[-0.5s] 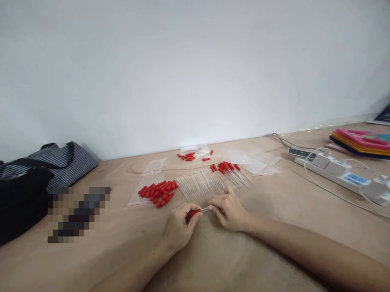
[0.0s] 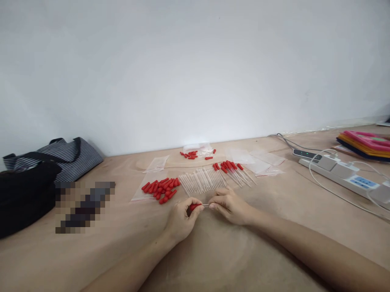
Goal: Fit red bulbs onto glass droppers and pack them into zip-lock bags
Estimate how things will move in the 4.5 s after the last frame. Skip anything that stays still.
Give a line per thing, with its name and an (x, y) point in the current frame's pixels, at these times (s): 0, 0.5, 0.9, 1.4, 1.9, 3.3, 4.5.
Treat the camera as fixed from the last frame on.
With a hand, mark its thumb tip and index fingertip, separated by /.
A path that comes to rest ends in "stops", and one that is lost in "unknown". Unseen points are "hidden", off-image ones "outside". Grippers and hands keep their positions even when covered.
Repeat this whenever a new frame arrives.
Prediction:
glass dropper tube: hidden hidden hidden hidden (224, 189) (206, 208) (207, 210)
left hand: (202, 207)/(202, 209) (196, 205)/(195, 196) (198, 207)/(199, 206) (175, 194)/(172, 193) (178, 192)/(179, 193) (198, 209)/(200, 211) (202, 211)/(201, 210)
right hand: (211, 206)/(211, 212) (229, 175)/(228, 175) (223, 177)/(225, 180) (223, 178)/(226, 183) (227, 191)/(225, 195) (216, 206)/(211, 211) (213, 214)/(212, 216)

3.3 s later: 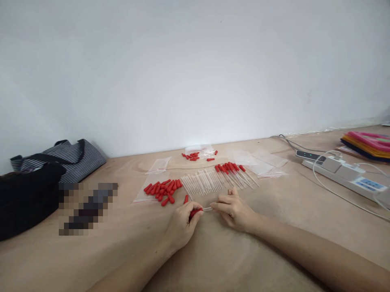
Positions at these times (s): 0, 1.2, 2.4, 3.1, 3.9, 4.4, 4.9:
red rubber bulb: (186, 200) (186, 200) (192, 209) (198, 206) (197, 211) (197, 215) (198, 218)
glass dropper tube: hidden hidden hidden (213, 203) (208, 209) (208, 212) (208, 215)
left hand: (200, 211)/(202, 213) (204, 213)/(203, 212) (194, 209)/(198, 206) (200, 209)/(202, 209) (202, 211)/(204, 215) (202, 214)/(203, 218) (205, 218)/(205, 222)
right hand: (219, 208)/(213, 212) (215, 215)/(215, 218) (220, 175)/(221, 175) (219, 209)/(213, 208) (219, 209)/(211, 213) (216, 211)/(211, 214) (212, 213)/(213, 221)

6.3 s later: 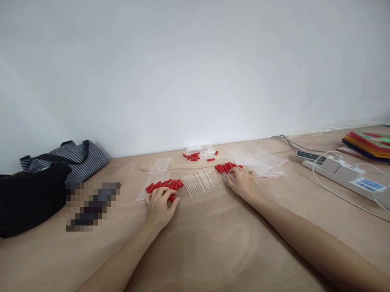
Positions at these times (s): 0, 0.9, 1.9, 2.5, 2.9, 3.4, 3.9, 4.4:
glass dropper tube: hidden hidden (214, 202) (210, 208) (208, 211) (207, 208) (208, 210) hidden
left hand: (177, 198)/(176, 194) (176, 188)/(174, 188) (201, 207)/(205, 207) (201, 209)/(204, 209) (203, 214)/(204, 212) (201, 211)/(204, 211) (201, 212)/(202, 211) (175, 193)/(176, 190)
right hand: (228, 174)/(230, 175) (220, 175)/(222, 175) (220, 203)/(216, 205) (215, 210)/(210, 211) (216, 209)/(210, 212) (214, 209)/(207, 209) (217, 210)/(214, 214) (226, 178)/(226, 184)

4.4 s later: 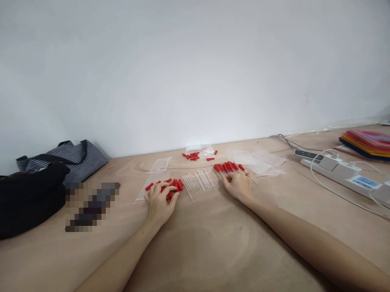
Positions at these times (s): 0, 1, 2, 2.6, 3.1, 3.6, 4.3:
red rubber bulb: hidden hidden (199, 214) (197, 205) (196, 212) (197, 215) (196, 201)
glass dropper tube: hidden hidden (220, 191) (210, 205) (208, 211) (207, 214) (209, 204)
left hand: (176, 192)/(176, 190) (176, 190)/(173, 192) (195, 217)/(200, 210) (199, 207)/(200, 207) (201, 212)/(202, 214) (202, 215)/(202, 220) (196, 206)/(196, 198)
right hand: (226, 178)/(226, 183) (217, 177)/(218, 180) (227, 194)/(224, 196) (217, 207)/(214, 210) (217, 212)/(211, 215) (212, 211)/(214, 218) (217, 206)/(216, 208)

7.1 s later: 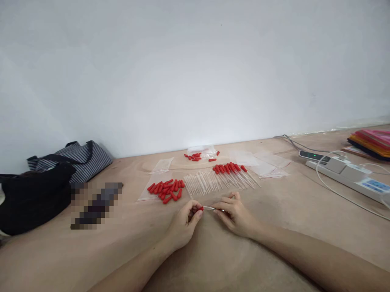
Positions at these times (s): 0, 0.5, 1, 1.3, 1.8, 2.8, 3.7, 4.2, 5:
red rubber bulb: (199, 208) (197, 213) (199, 219) (199, 220) (199, 213) hidden hidden hidden hidden
glass dropper tube: (211, 208) (208, 211) (210, 216) (209, 217) (208, 214) hidden hidden hidden hidden
red rubber bulb: hidden hidden hidden hidden hidden (174, 196) (200, 218) (198, 208) (198, 215)
glass dropper tube: hidden hidden hidden hidden hidden hidden (227, 194) (211, 206) (210, 213)
left hand: (201, 211)/(202, 212) (201, 213)/(204, 216) (204, 219)/(204, 223) (204, 219)/(204, 224) (201, 213)/(201, 217) (179, 197)/(176, 194) (197, 222)/(203, 216) (200, 209)/(202, 210) (203, 215)/(204, 218)
right hand: (216, 211)/(211, 213) (217, 213)/(210, 215) (217, 214)/(214, 218) (214, 216)/(214, 223) (213, 216)/(213, 218) (219, 176)/(222, 181) (233, 198)/(227, 197) (216, 210)/(213, 212) (220, 214)/(215, 218)

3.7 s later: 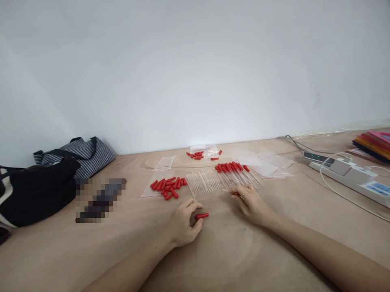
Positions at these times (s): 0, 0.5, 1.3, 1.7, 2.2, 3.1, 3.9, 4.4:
red rubber bulb: (202, 216) (200, 206) (200, 212) (202, 216) (201, 219) (228, 161) hidden hidden
glass dropper tube: (230, 192) (214, 204) (212, 211) (212, 214) (211, 216) (235, 171) hidden hidden
left hand: (200, 220)/(206, 213) (202, 207)/(204, 208) (206, 213)/(206, 215) (208, 216)/(207, 220) (207, 218)/(207, 224) (186, 198)/(185, 193) (180, 196)/(177, 196) (198, 214)/(201, 216)
right hand: (235, 196)/(229, 196) (219, 208)/(216, 210) (222, 212)/(217, 216) (218, 212)/(219, 219) (215, 215)/(217, 223) (235, 173)/(233, 177) (221, 175)/(223, 178) (226, 173)/(227, 177)

